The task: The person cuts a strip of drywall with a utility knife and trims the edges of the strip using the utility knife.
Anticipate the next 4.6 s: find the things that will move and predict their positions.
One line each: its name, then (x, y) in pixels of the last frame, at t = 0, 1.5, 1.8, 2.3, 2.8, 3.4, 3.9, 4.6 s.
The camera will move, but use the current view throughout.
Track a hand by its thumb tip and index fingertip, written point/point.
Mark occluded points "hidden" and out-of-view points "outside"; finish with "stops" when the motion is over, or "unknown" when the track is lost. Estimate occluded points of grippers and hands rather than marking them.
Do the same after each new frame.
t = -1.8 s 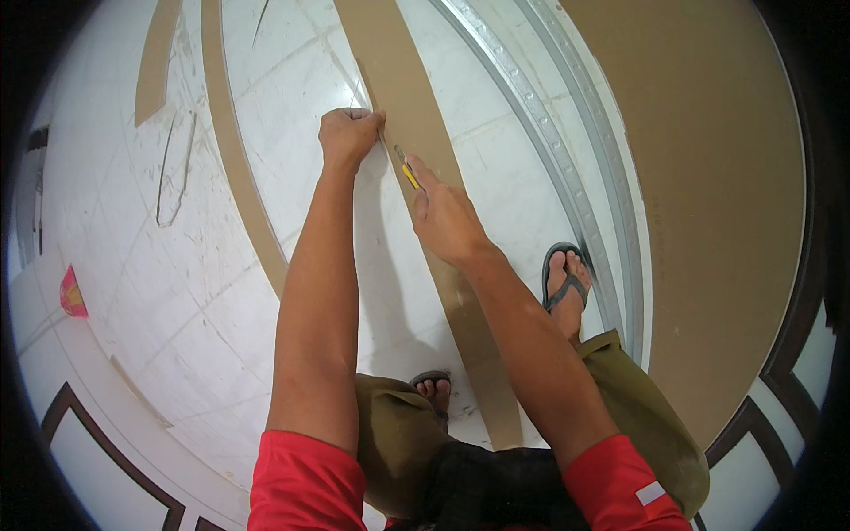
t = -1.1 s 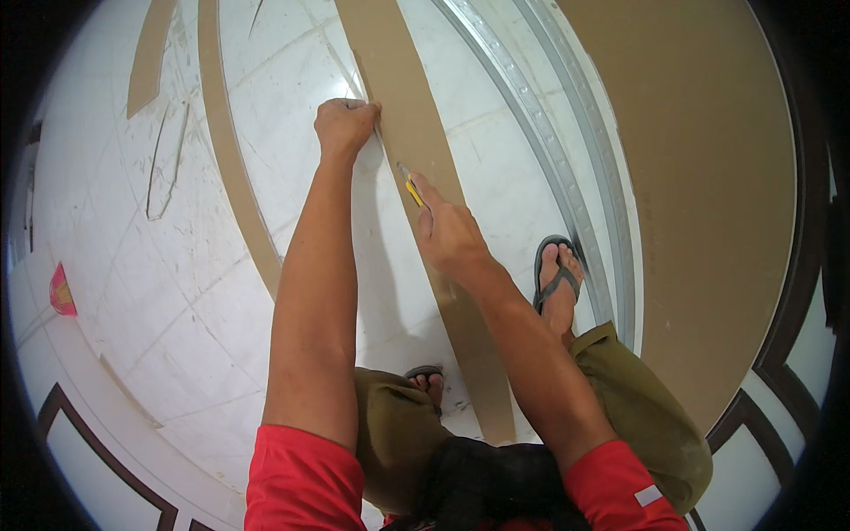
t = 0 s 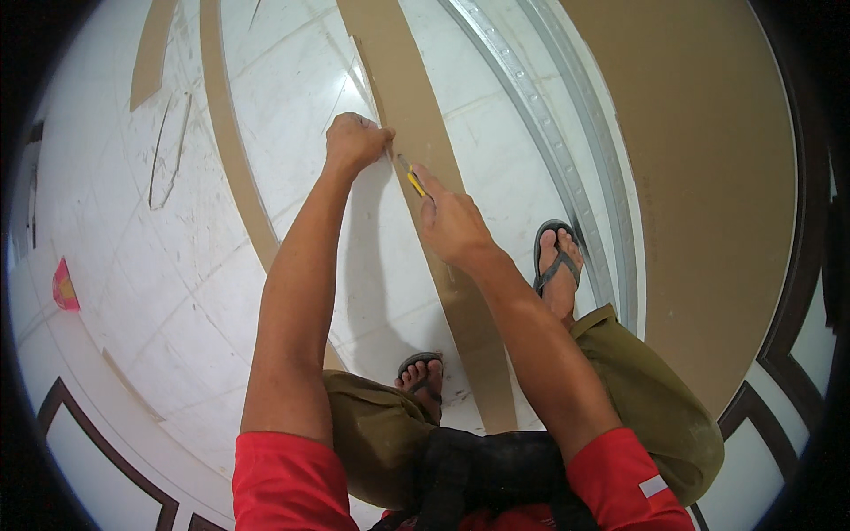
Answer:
yellow and black utility knife: (414, 181) (427, 228) (428, 226) (425, 222) (426, 226) (429, 231) (437, 247) (443, 268)
left hand: (387, 132)/(374, 142) (388, 144)/(370, 155) (402, 221)/(395, 214) (402, 165)/(391, 176) stops
right hand: (430, 201)/(422, 166) (439, 251)/(438, 219) (440, 246)/(435, 211) (435, 246)/(431, 207) (440, 256)/(433, 214) (443, 257)/(437, 217) (450, 269)/(443, 233) (456, 287)/(450, 250)

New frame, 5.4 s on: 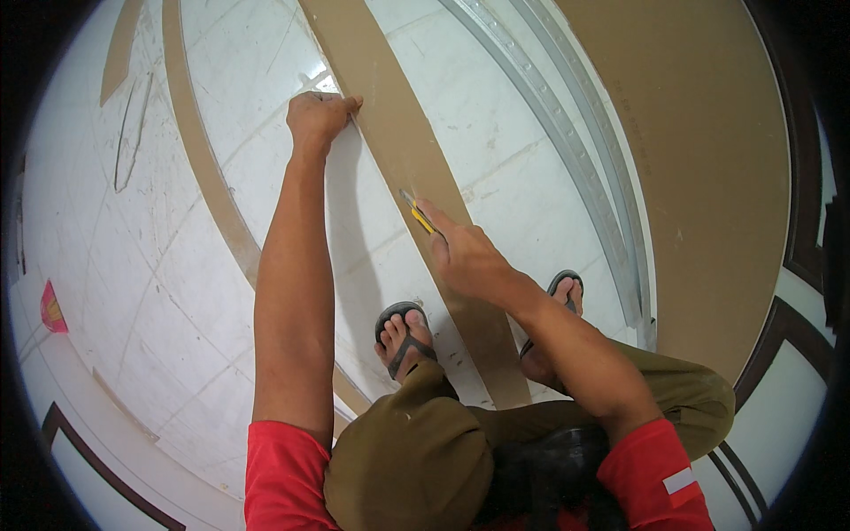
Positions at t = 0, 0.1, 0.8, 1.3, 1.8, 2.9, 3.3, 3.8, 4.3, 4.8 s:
yellow and black utility knife: (421, 218) (421, 218) (429, 235) (442, 263) (435, 228) (430, 231) (441, 254) (446, 267) (454, 283) (451, 285)
left hand: (356, 102)/(345, 111) (356, 101)/(345, 110) (355, 101)/(345, 111) (353, 100)/(342, 109) (357, 103)/(346, 112) (358, 100)/(346, 108) (356, 100)/(346, 110) (355, 100)/(344, 109) (355, 97)/(343, 106) (339, 258)/(336, 256)
right hand: (439, 238)/(425, 197) (438, 237)/(425, 196) (446, 252)/(432, 211) (461, 285)/(448, 246) (456, 253)/(438, 213) (449, 256)/(433, 213) (461, 280)/(445, 235) (463, 292)/(449, 253) (467, 303)/(457, 267) (470, 303)/(453, 271)

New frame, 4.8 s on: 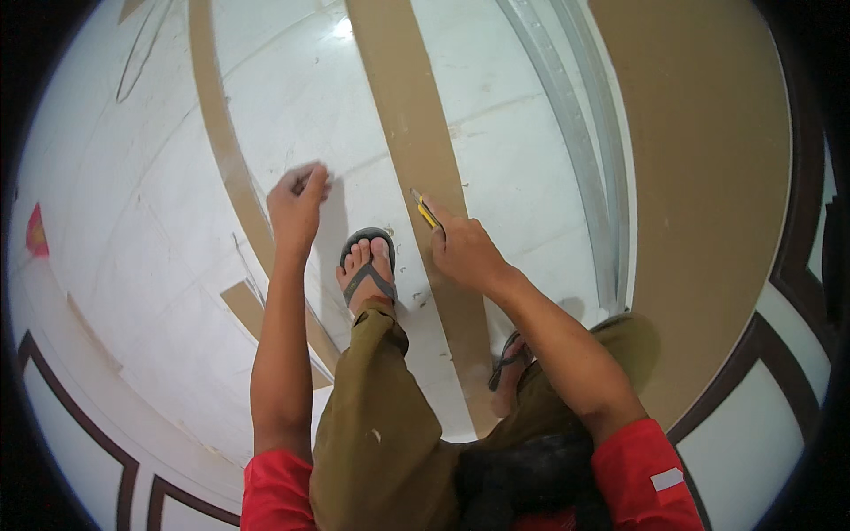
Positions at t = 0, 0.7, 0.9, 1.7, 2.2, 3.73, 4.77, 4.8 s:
yellow and black utility knife: (426, 212) (430, 202) (431, 203) (430, 205) (433, 221) (425, 186) (444, 246) (445, 250)
left hand: (321, 167)/(319, 168) (413, 264)/(398, 246) (424, 244)/(408, 240) (421, 242)/(411, 241) (418, 240)/(408, 242) (397, 175)/(392, 185) stops
right hand: (442, 234)/(430, 201) (441, 218)/(428, 179) (444, 221)/(430, 184) (444, 223)/(434, 191) (448, 239)/(437, 207) (438, 199)/(426, 170) (458, 262)/(446, 234) (459, 265)/(447, 237)

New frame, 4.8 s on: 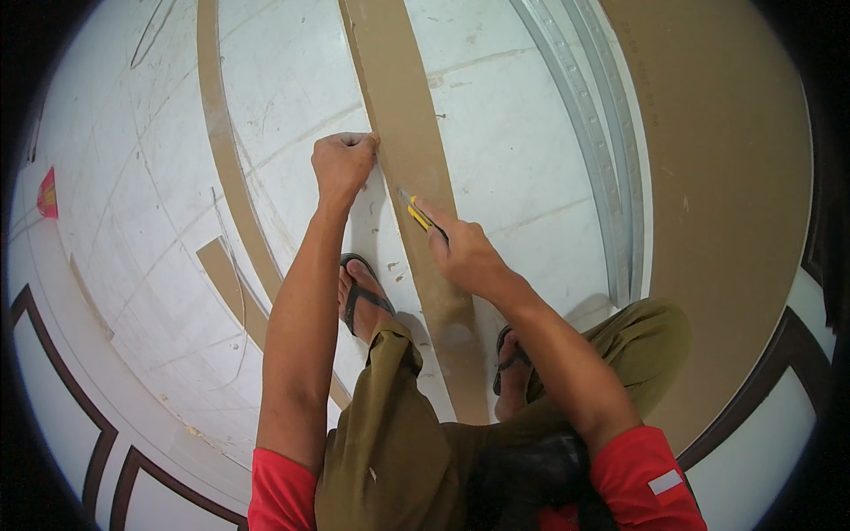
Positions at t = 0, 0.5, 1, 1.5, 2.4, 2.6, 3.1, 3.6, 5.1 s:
yellow and black utility knife: (421, 216) (425, 224) (393, 158) (398, 163) (410, 198) (415, 212) (416, 220) (419, 229) (525, 210)
long thin drywall offcut: hidden hidden (345, 56) (349, 57) (352, 58) (348, 58) (346, 57) (348, 56) (234, 26)
left hand: (378, 133)/(372, 151) (392, 189)/(384, 201) (369, 123)/(359, 138) (376, 123)/(362, 136) (379, 123)/(363, 136) (377, 124)/(361, 137) (375, 123)/(360, 136) (376, 122)/(362, 136) (242, 177)/(225, 179)
right hand: (435, 234)/(424, 204) (440, 241)/(426, 210) (409, 176)/(399, 150) (412, 180)/(403, 151) (425, 217)/(413, 188) (431, 230)/(416, 197) (431, 238)/(418, 205) (433, 247)/(419, 214) (534, 241)/(530, 196)

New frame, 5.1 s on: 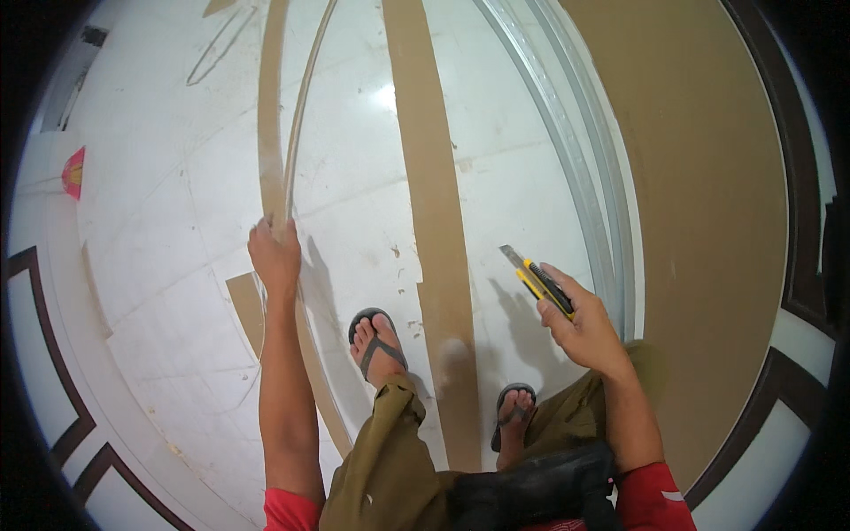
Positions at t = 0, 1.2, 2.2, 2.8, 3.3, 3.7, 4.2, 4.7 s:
yellow and black utility knife: (537, 280) (534, 183) (466, 191) (505, 166) (499, 171) (495, 162) (501, 162) (493, 159)
long wide drywall strip: (432, 173) (434, 158) (406, 144) (392, 108) stops
long thin drywall offcut: (307, 80) (295, 112) stops
left hand: (291, 220)/(274, 218) (456, 314)/(421, 318) (435, 338)/(420, 324) (423, 324)/(415, 320) (422, 324)/(416, 324) stops
right hand: (542, 305)/(541, 269) (535, 196)/(518, 193) (471, 200)/(463, 184) (522, 184)/(504, 181) (519, 190)/(498, 176) (517, 188)/(494, 172) stops

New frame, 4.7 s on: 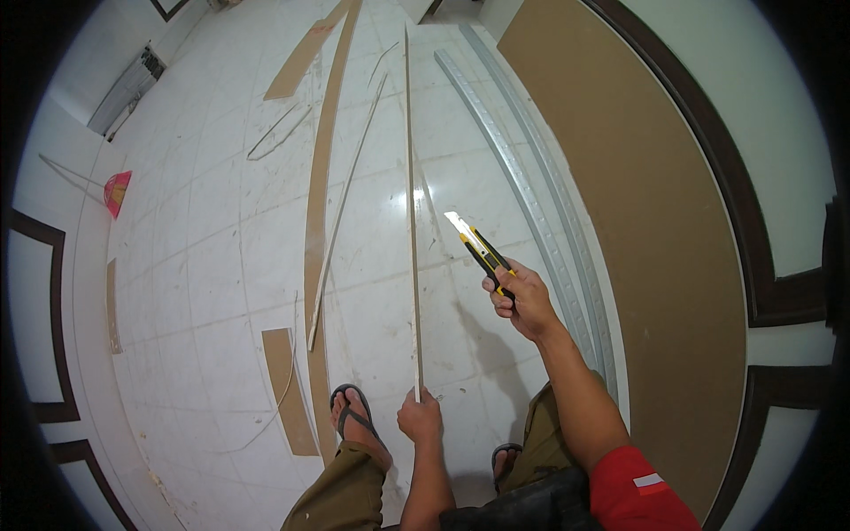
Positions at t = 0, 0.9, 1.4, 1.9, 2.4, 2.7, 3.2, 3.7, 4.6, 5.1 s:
yellow and black utility knife: (482, 251) (447, 317) (444, 322) (439, 303) (439, 306) (438, 301) (444, 321) (436, 314) (440, 331) (439, 332)
long wide drywall strip: (412, 215) (415, 246) (416, 257) (416, 254) (416, 255) (417, 256) (417, 257) stops
right hand: (498, 266)/(484, 263) (454, 323)/(458, 326) (448, 320)/(461, 329) (435, 302)/(447, 313) (433, 306)/(456, 319) (435, 304)/(455, 316) (436, 321)/(460, 333) (431, 318)/(453, 330) (434, 331)/(458, 343) (434, 334)/(456, 344)

